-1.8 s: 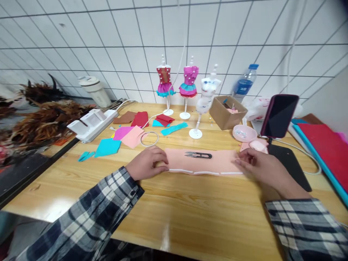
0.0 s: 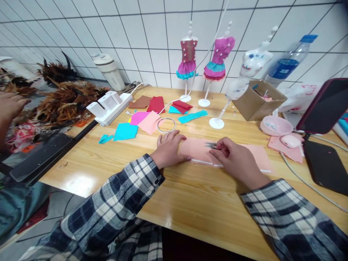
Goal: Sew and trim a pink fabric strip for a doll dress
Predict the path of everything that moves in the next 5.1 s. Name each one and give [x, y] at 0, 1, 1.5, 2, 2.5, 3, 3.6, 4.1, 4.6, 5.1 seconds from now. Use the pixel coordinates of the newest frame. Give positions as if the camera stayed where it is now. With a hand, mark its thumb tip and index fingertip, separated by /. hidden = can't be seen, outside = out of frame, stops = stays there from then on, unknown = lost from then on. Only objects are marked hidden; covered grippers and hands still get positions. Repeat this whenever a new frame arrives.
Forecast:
long pink fabric strip: [223, 154] [223, 154] [223, 154] [223, 154] [231, 155] stops
white tape backing strip: [201, 162] [201, 162] [201, 162] [201, 162] [191, 156] hidden hidden hidden hidden hidden
left hand: [191, 160]/[185, 140] [178, 135]/[169, 153] [185, 144]/[179, 165] [189, 161]/[184, 163] [194, 161]/[189, 162] [194, 159]/[193, 161] [194, 158]/[194, 160] [196, 157]/[195, 159] [197, 156]/[192, 160] [192, 155]/[190, 159]
right hand: [209, 153]/[216, 152] [194, 159]/[194, 159] [197, 159]/[198, 159] [197, 161]/[198, 162] [196, 157]/[194, 156] [196, 157]/[193, 156] [195, 156]/[194, 156] [196, 153]/[196, 155] [196, 153]/[193, 156] [194, 156]/[190, 153]

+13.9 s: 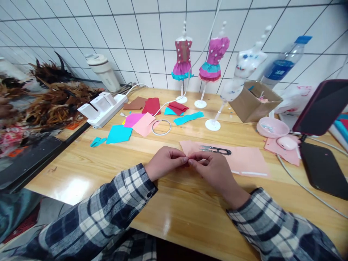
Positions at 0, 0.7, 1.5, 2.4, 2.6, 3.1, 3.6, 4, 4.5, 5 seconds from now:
long pink fabric strip: [227, 159] [226, 158] [229, 162] [222, 159] [219, 162] [215, 161] [215, 160] [215, 160] [218, 160] [219, 160]
white tape backing strip: hidden hidden hidden [198, 165] [207, 168] [231, 170] [282, 87] [263, 96] stops
left hand: [191, 161]/[190, 166] [191, 163]/[192, 169] [190, 162]/[190, 166] [173, 161]/[169, 165] [170, 163]/[166, 166] [170, 165]/[162, 168] [166, 155]/[160, 158] [173, 169]/[178, 167] [174, 169]/[177, 166] [180, 174]/[182, 163]
right hand: [191, 162]/[187, 160] [191, 162]/[190, 164] [190, 160]/[191, 162] [209, 167]/[208, 169] [221, 169]/[221, 171] [259, 168]/[261, 168] [292, 82]/[289, 81] [277, 98]/[280, 97] [204, 179]/[200, 166] [206, 171]/[202, 168]

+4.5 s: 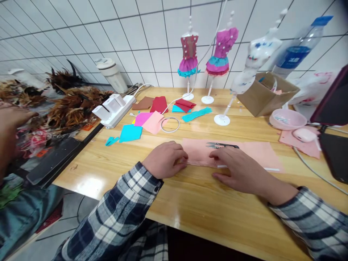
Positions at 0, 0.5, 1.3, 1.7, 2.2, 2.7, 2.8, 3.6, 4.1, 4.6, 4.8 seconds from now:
left hand: [186, 164]/[188, 160] [192, 168]/[193, 157] [186, 157]/[191, 158] [185, 155]/[190, 149] [187, 153]/[190, 147] [199, 170]/[207, 153] [208, 185]/[213, 160] [214, 191]/[210, 160] [190, 166]/[191, 153] [192, 152]/[185, 144] [190, 151]/[183, 142]
right hand: [216, 172]/[211, 159] [218, 165]/[213, 162] [220, 162]/[215, 162] [220, 158]/[213, 154] [218, 158]/[214, 152] [218, 158]/[213, 152] [218, 158]/[213, 152] [220, 169]/[211, 160] [218, 169]/[212, 161] stops

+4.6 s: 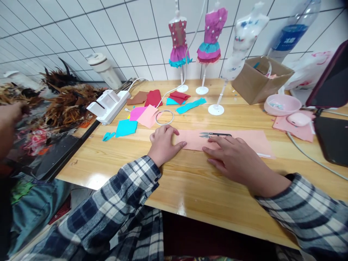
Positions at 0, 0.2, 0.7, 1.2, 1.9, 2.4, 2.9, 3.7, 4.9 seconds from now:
long pink fabric strip: [220, 141] [220, 141] [220, 141] [220, 141] [222, 140] [224, 139] [227, 138] [232, 137] [223, 134]
left hand: [185, 143]/[178, 135] [183, 142]/[176, 134] [179, 144]/[169, 130] [173, 144]/[163, 132] [213, 149]/[212, 151] [209, 144]/[210, 147] [228, 145]/[226, 149] [227, 143]/[225, 145] [236, 138]/[237, 150]
right hand: [210, 159]/[204, 151] [209, 159]/[204, 151] [209, 160]/[204, 151] [218, 156]/[209, 141] [235, 154]/[234, 150] [240, 154]/[240, 154] [243, 151]/[246, 149] [246, 151]/[241, 141] [246, 148]/[243, 149]

